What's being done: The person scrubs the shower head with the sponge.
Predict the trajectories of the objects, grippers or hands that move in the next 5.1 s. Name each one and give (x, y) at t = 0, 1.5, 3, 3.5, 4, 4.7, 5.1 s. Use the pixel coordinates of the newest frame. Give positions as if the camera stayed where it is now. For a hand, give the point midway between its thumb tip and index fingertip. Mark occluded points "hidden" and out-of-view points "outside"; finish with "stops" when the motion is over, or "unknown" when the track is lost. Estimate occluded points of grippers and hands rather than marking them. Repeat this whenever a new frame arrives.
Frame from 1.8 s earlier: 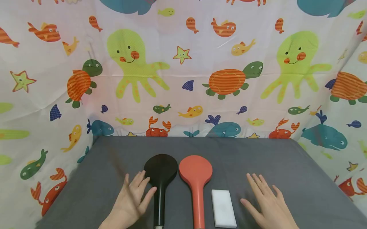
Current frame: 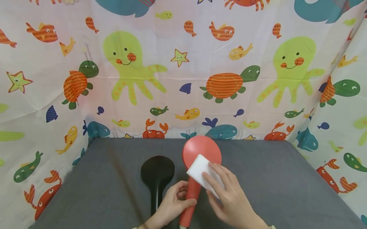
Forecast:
coral red shower head: (198, 168) (202, 168) (203, 169) (206, 175) (206, 174) (195, 168) (193, 169)
white sponge: (205, 174) (200, 170) (199, 177) (228, 146) (224, 145) (216, 152) (197, 170)
right hand: (207, 181) (204, 179) (206, 181) (224, 155) (222, 155) (217, 162) (204, 175)

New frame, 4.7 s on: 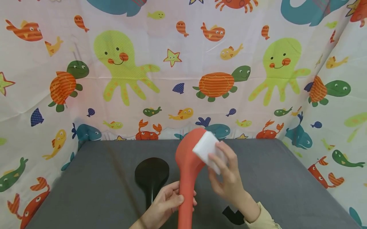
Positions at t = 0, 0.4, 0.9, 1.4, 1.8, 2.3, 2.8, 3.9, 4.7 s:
coral red shower head: (189, 168) (187, 168) (191, 170) (190, 170) (200, 174) (196, 170) (191, 165) (191, 173) (188, 173)
white sponge: (209, 151) (192, 169) (216, 141) (215, 148) (231, 141) (231, 144) (226, 152) (206, 158) (194, 165)
left hand: (189, 188) (186, 187) (188, 193) (187, 192) (191, 194) (189, 188) (186, 185) (178, 183) (175, 181)
right hand: (210, 161) (198, 174) (217, 148) (218, 156) (235, 142) (234, 144) (231, 149) (209, 164) (198, 173)

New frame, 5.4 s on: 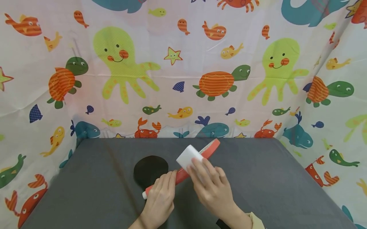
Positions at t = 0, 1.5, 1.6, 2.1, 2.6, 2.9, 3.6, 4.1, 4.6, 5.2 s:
coral red shower head: (187, 169) (194, 163) (195, 164) (193, 174) (197, 177) (190, 172) (190, 170) (198, 176) stops
white sponge: (193, 162) (226, 160) (224, 163) (205, 159) (210, 143) (195, 165) (209, 155) (187, 154) (215, 144) (191, 151)
left hand: (173, 179) (188, 180) (188, 181) (195, 189) (198, 197) (194, 191) (193, 190) (198, 196) (195, 192) (197, 194)
right hand: (195, 170) (230, 154) (228, 156) (205, 166) (206, 149) (196, 168) (206, 160) (189, 163) (212, 150) (193, 159)

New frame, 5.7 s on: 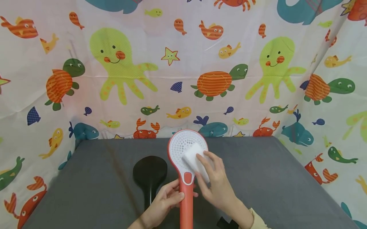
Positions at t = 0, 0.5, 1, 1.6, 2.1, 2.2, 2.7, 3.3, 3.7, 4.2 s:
coral red shower head: (187, 168) (172, 155) (179, 159) (172, 153) (173, 154) (170, 153) (174, 158) (164, 157) (175, 164) (167, 160)
white sponge: (197, 162) (189, 195) (185, 168) (191, 200) (187, 187) (188, 198) (187, 174) (190, 197) (193, 169) (183, 187)
left hand: (190, 184) (178, 172) (182, 176) (174, 168) (176, 170) (176, 169) (180, 174) (176, 172) (184, 179) (178, 171)
right hand: (198, 163) (188, 197) (184, 172) (190, 201) (186, 192) (187, 203) (187, 177) (188, 193) (194, 165) (182, 186)

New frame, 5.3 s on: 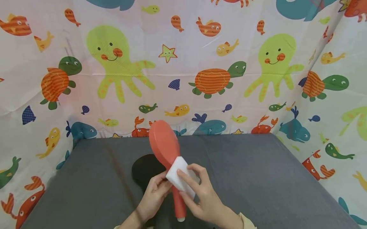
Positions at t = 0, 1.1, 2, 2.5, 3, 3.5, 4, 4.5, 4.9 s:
white sponge: (182, 177) (175, 204) (174, 205) (180, 168) (177, 193) (180, 186) (184, 172) (182, 198) (189, 167)
left hand: (179, 174) (171, 165) (170, 165) (173, 169) (171, 165) (174, 170) (178, 173) (170, 166) (176, 171)
right hand: (181, 182) (174, 210) (173, 209) (178, 175) (177, 198) (180, 190) (184, 178) (182, 195) (190, 163)

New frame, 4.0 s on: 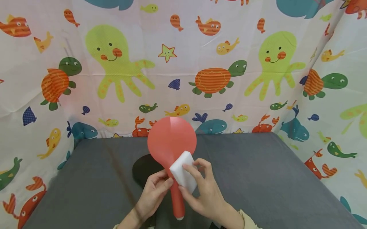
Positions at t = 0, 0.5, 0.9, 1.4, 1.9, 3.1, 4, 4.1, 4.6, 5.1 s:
coral red shower head: (173, 159) (165, 157) (173, 161) (170, 158) (174, 163) (189, 180) stops
white sponge: (184, 172) (182, 198) (189, 167) (186, 194) (188, 189) (214, 201) (215, 206) stops
left hand: (178, 173) (170, 166) (177, 171) (174, 168) (177, 171) (192, 182) (189, 189) (184, 187) (145, 187) (150, 196)
right hand: (184, 178) (182, 195) (190, 163) (187, 184) (188, 179) (211, 196) (212, 201) (214, 197) (208, 199) (209, 202)

